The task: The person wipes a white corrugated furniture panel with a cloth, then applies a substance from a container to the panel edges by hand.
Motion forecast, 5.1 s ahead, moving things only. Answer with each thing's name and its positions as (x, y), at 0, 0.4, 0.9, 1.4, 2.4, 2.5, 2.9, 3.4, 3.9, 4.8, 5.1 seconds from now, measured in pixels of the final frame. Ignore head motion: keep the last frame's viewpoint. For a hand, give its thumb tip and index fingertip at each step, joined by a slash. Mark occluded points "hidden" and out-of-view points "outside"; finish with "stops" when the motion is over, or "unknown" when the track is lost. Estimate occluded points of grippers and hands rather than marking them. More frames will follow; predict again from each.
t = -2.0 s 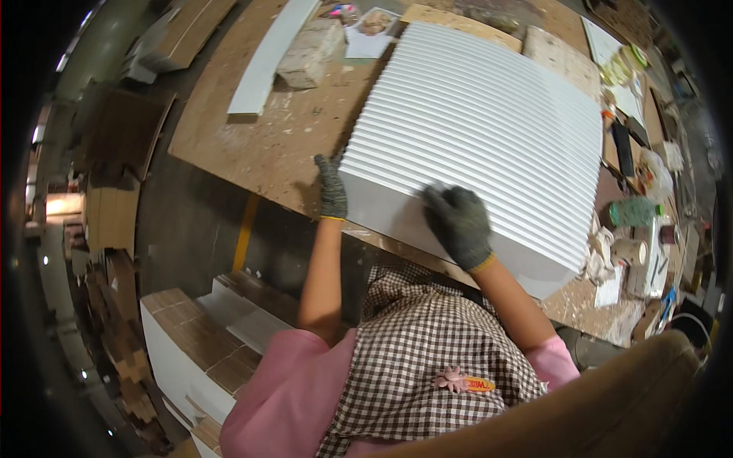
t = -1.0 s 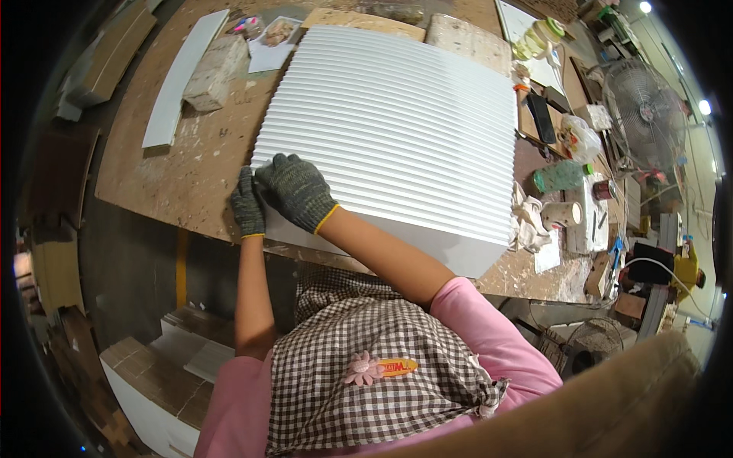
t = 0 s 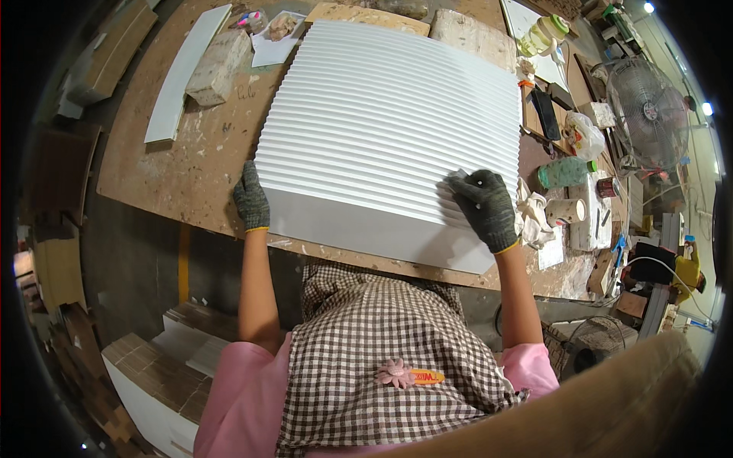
small gray sanding block: (456, 179) (407, 170) (351, 160) (543, 203) (389, 132) (375, 128) (513, 175) (473, 157) (428, 140) (451, 133) (508, 145)
left hand: (251, 170)/(249, 163) (250, 167)/(251, 167) (250, 171)/(246, 165) (243, 164)/(250, 167) (246, 170)/(250, 172) (247, 167)/(251, 170) (246, 185)/(242, 167) (255, 180)/(250, 163) (254, 168)/(258, 173) (246, 169)/(255, 173) (243, 172)/(247, 173)
right hand: (450, 191)/(445, 179) (419, 183)/(408, 172) (357, 174)/(353, 170) (526, 212)/(528, 202) (401, 149)/(387, 142) (389, 144)/(373, 138) (511, 193)/(510, 182) (272, 127)/(268, 124) (424, 152)/(422, 140) (451, 146)/(453, 137) (489, 147)/(492, 145)

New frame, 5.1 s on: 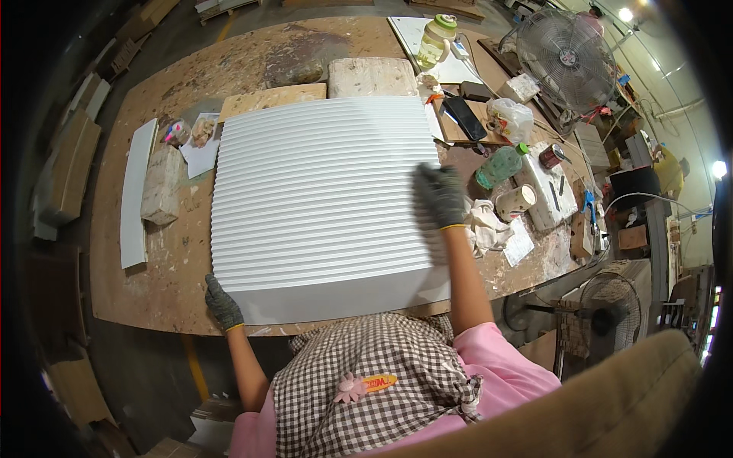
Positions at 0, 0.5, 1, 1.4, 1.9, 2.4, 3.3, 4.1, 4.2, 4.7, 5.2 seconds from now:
small gray sanding block: (425, 169) (447, 165) (447, 150) (450, 153) (451, 162) stops
off-white wiping cloth: (486, 227) (486, 227) (486, 227) (486, 227) (480, 220) (300, 251) (256, 247) (477, 224) (480, 208) (276, 190) (257, 204)
left hand: (210, 277)/(216, 275) (208, 280)/(214, 276) (211, 290)/(203, 281) (213, 287)/(208, 282) (209, 274)/(213, 272) (204, 269)/(214, 266) (207, 284)/(216, 271) (224, 270)/(236, 268) (223, 273)/(232, 266) (224, 282)/(227, 275) (215, 280)/(227, 278)
right hand: (411, 178)/(414, 174) (442, 173)/(452, 165) (435, 155)/(438, 149) (446, 156)/(453, 147) (481, 225)/(481, 214) (305, 259)/(297, 237) (216, 280)/(219, 250) (472, 205)/(476, 198) (487, 187)/(488, 184) (229, 229)/(236, 203) (264, 196)/(265, 180)

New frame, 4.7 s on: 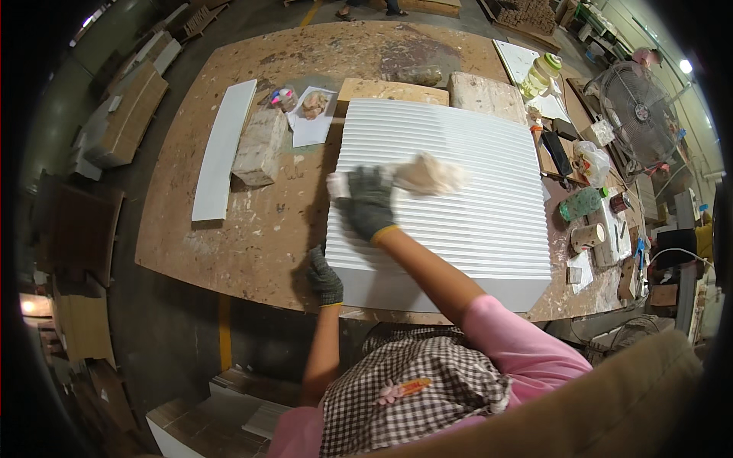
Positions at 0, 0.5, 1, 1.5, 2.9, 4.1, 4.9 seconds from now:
off-white wiping cloth: (401, 179) (385, 187) (562, 182) (372, 132) (352, 106) (468, 138) (321, 144)
right hand: (338, 205)/(350, 181) (390, 182)/(392, 166) (566, 170)/(564, 172) (336, 149)/(339, 141) (332, 129)/(328, 127) (480, 135)/(481, 121) (324, 139)/(321, 132)

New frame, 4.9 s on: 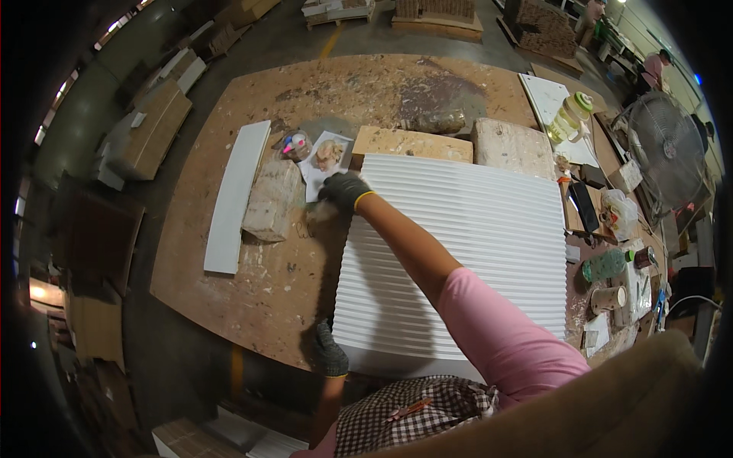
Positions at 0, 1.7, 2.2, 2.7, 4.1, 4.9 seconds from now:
off-white wiping cloth: (325, 204) (550, 313) (547, 328) (311, 315) (559, 291) (588, 296)
left hand: (325, 332)/(323, 323) (306, 310)/(312, 305) (353, 343)/(324, 310) (364, 348)/(347, 317) (365, 350)/(330, 317) (387, 334)/(380, 306)
right hand: (328, 198)/(326, 189) (537, 316)/(538, 305) (536, 339)/(547, 319) (301, 330)/(303, 320) (558, 313)/(563, 299) (580, 341)/(588, 323)

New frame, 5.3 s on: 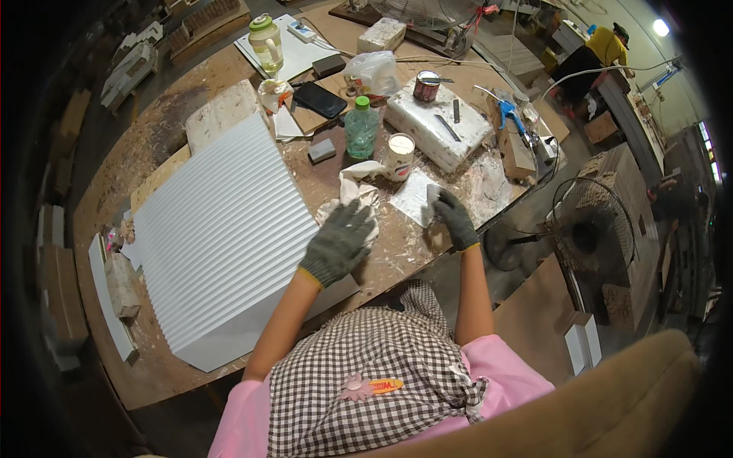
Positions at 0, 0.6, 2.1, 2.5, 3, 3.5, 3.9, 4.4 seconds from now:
small block with white putty-coated face: (433, 199) (395, 209) (341, 196) (333, 198) (361, 209) (365, 200) (369, 199) (392, 185)
printed paper cup: (399, 157) (399, 157) (386, 218) (367, 163) (366, 151) stops
thin putty scraper blade: hidden hidden (399, 144) (400, 151) (402, 157) (403, 160) (401, 164) (399, 168)
left hand: (368, 248)/(368, 219) (385, 228)/(377, 188) (352, 217)/(323, 180) (342, 221)/(318, 185) (365, 229)/(351, 197) (363, 216)/(356, 189) (365, 207)/(369, 191) (379, 189)/(390, 179)
right hand: (432, 204)/(428, 194) (405, 210)/(385, 197) (393, 237)/(382, 201) (363, 177)/(366, 150) (409, 156)/(404, 151) (407, 162)/(405, 159) (408, 163)/(407, 159) (405, 168)/(401, 166)

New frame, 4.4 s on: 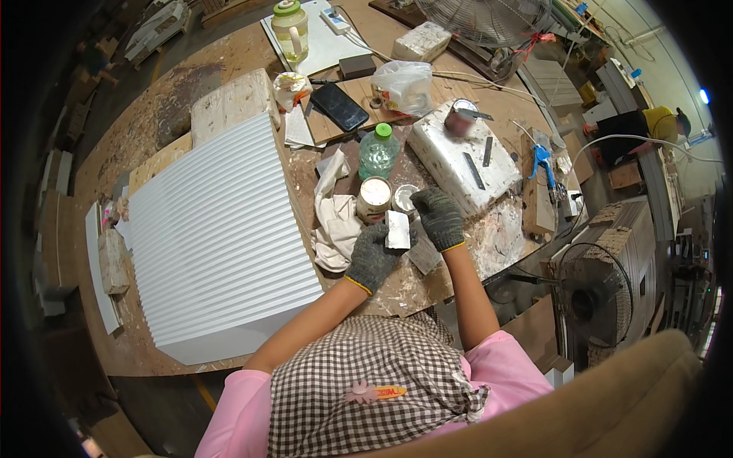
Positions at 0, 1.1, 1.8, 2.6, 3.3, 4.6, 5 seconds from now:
small block with white putty-coated face: (397, 230) (399, 231) (394, 227) (378, 224) (368, 223) (344, 255) (342, 255)
printed paper cup: (373, 199) (373, 199) (373, 199) (373, 199) (373, 199) (358, 209) (417, 198)
thin putty scraper blade: (410, 203) (408, 211) (419, 205) (410, 215) (401, 218) hidden hidden
left hand: (384, 226)/(397, 215) (386, 226)/(401, 215) (393, 229)/(402, 217) (358, 213)/(377, 207) (347, 214)/(363, 204) (318, 251)/(338, 241) (337, 258)/(342, 241)
right hand: (417, 204)/(413, 200) (419, 212)/(414, 206) (437, 206)/(435, 205) (431, 231)/(432, 219) (416, 234)/(411, 229) (372, 202)/(388, 168) (433, 184)/(454, 159)

